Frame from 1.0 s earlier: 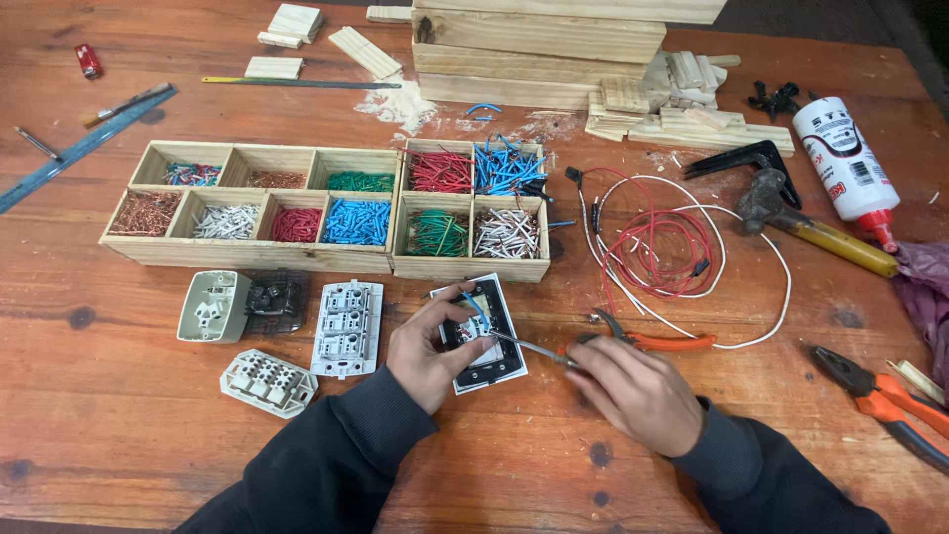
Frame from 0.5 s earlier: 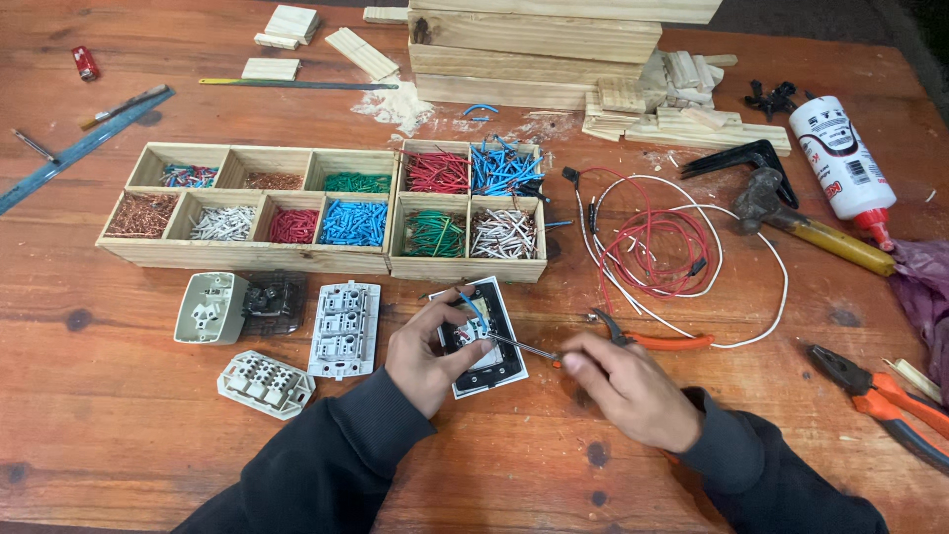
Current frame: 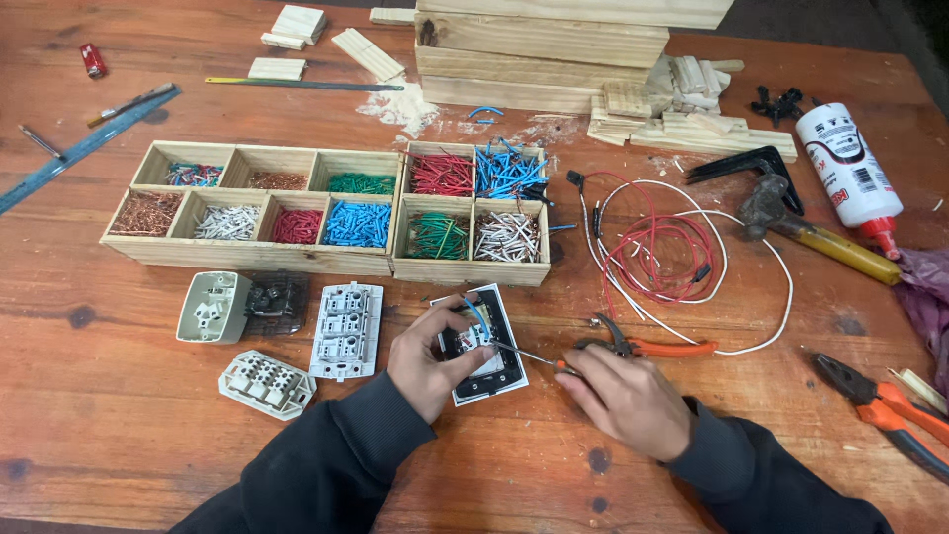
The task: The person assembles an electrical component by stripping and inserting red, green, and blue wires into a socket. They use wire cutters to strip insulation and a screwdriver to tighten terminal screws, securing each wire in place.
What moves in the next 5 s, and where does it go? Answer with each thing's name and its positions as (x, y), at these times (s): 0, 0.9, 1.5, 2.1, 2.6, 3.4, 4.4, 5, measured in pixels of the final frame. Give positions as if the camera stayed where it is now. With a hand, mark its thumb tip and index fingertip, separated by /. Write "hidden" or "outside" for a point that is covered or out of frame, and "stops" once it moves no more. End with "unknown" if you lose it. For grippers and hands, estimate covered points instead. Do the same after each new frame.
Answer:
black and white socket plate with wires: (482, 346) (480, 346) (483, 348) (481, 349) (479, 345) (479, 345) (482, 351) (481, 373)
orange-handled screwdriver: (556, 365) (557, 369) (560, 368) (560, 367) (556, 369) (557, 371) (577, 358) (562, 344)
left hand: (490, 350)/(468, 338) (491, 356)/(473, 339) (495, 358)/(479, 314) (492, 356)/(482, 332) (490, 352)/(477, 329) (490, 355)/(478, 332) (491, 361)/(487, 334) (468, 372)/(500, 315)
right hand: (561, 381)/(566, 361) (565, 384)/(567, 360) (568, 390)/(569, 369) (571, 386)/(577, 365) (561, 384)/(569, 379) (553, 391)/(569, 371) (579, 372)/(591, 352) (571, 360)/(555, 354)

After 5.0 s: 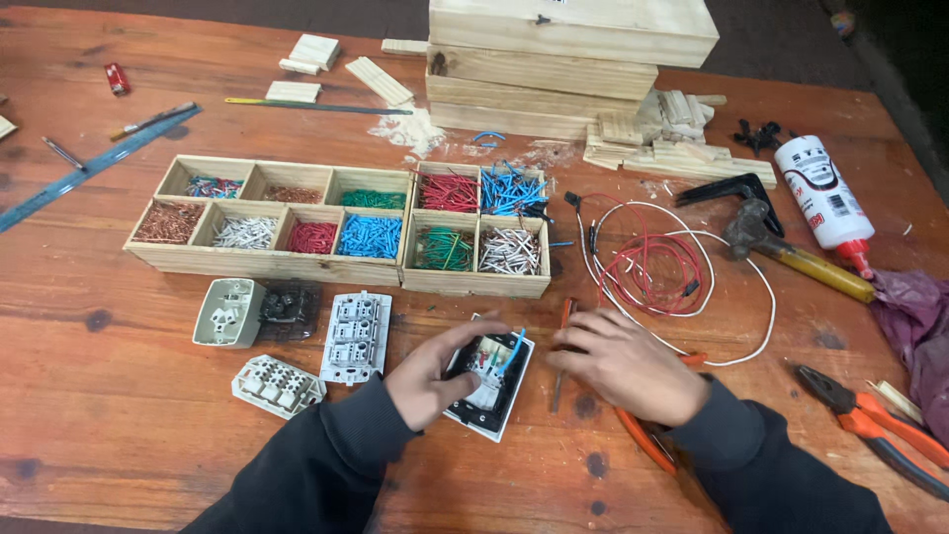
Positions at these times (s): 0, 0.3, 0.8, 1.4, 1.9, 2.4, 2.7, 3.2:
black and white socket plate with wires: (486, 378) (490, 381) (479, 372) (464, 380) (430, 390) (414, 368) (404, 365) (350, 342)
white rectangular triple switch module: (356, 337) (356, 337) (356, 337) (356, 337) (356, 337) (346, 341) (375, 337) (428, 330)
white octagonal terminal module: (279, 387) (279, 387) (279, 387) (279, 387) (279, 387) (304, 399) (350, 417) (342, 421)
off-white socket housing: (228, 313) (228, 313) (228, 313) (228, 313) (228, 313) (258, 306) (318, 317) hidden
dark translucent socket part: (289, 310) (289, 310) (289, 310) (289, 310) (289, 310) (307, 315) (359, 327) hidden
left hand: (474, 377)/(505, 323) (480, 379)/(503, 318) (453, 357)/(452, 290) (426, 334)/(442, 327) (374, 326)/(383, 319) (302, 327)/(289, 288) (353, 342)/(346, 300) (274, 321)/(305, 310)
right hand: (571, 368)/(555, 362) (539, 329)/(541, 341) (530, 381)/(521, 376) (500, 392)/(494, 400) (452, 407)/(454, 407) (436, 388)/(448, 385) (427, 385)/(435, 382) (369, 364)/(373, 359)

